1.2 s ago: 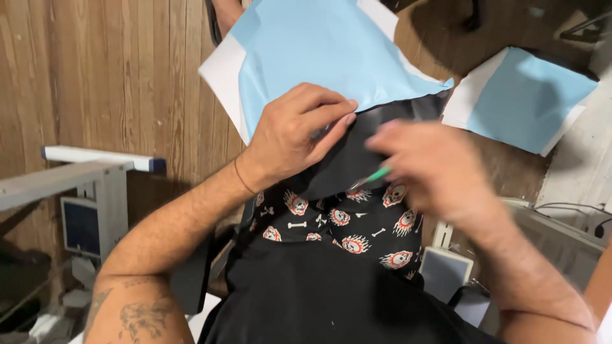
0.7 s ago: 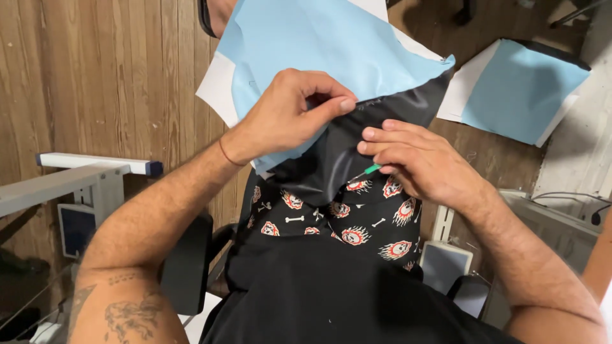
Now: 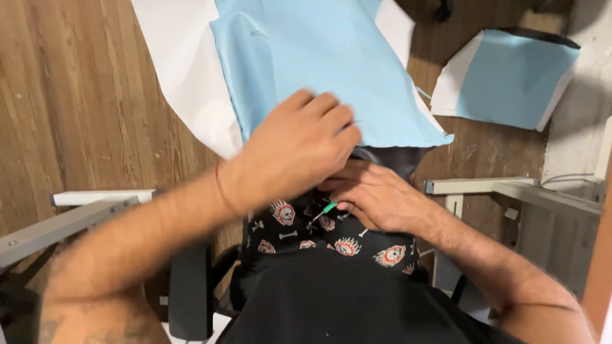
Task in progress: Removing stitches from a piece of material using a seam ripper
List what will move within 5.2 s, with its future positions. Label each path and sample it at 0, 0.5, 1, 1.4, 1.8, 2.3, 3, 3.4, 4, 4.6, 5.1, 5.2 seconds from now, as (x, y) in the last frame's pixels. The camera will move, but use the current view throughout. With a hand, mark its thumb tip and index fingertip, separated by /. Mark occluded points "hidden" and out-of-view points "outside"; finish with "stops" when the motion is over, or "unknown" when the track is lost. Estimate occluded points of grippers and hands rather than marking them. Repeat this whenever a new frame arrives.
green seam ripper: (328, 208) (326, 205) (322, 229) (326, 230) (359, 165) (384, 131) (368, 130) (364, 129) (360, 194) (365, 156) (383, 126) (383, 123)
blue, white and black stitched material: (306, 81) (309, 85) (311, 92) (316, 90) (318, 94) (323, 107) (323, 109) (324, 108) (331, 104) (339, 110) (352, 109) (350, 109)
left hand: (347, 144)/(342, 147) (325, 129)/(327, 127) (336, 145)/(349, 141) (326, 152)/(347, 132) (345, 160)/(351, 129) (349, 162)/(354, 129) (347, 163)/(354, 131) (347, 164)/(356, 131) (344, 128)/(340, 128) (331, 128)/(321, 133) (345, 123)/(326, 143) (345, 123)/(330, 142)
right hand: (337, 206)/(330, 195) (337, 203)/(321, 191) (332, 228)/(324, 222) (335, 232)/(328, 226) (365, 168)/(364, 160) (396, 128)/(397, 127) (373, 128)/(376, 124) (369, 130)/(370, 123) (368, 187)/(365, 181) (374, 158)/(375, 151) (397, 115)/(392, 113) (396, 114)/(392, 111)

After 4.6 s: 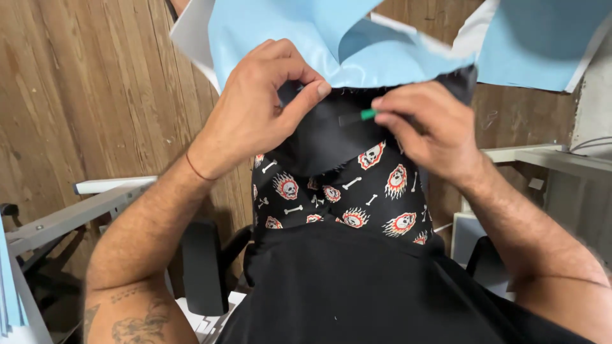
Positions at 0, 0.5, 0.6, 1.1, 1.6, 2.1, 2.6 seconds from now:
green seam ripper: (367, 115) (385, 76) (385, 74) (393, 73) (393, 73) (388, 73) (380, 79)
blue, white and black stitched material: (335, 62) (350, 60) (347, 60) (348, 59) (346, 62) stops
left hand: (327, 83)/(318, 90) (342, 77)/(323, 101) (342, 76)/(327, 100) (347, 77)/(336, 98) (350, 78)/(340, 98) stops
right hand: (377, 116)/(378, 108) (400, 63)/(395, 61) (400, 62)/(394, 58) (406, 60)/(402, 59) (410, 59)/(403, 60) (396, 61)/(393, 58) (388, 78)/(386, 69)

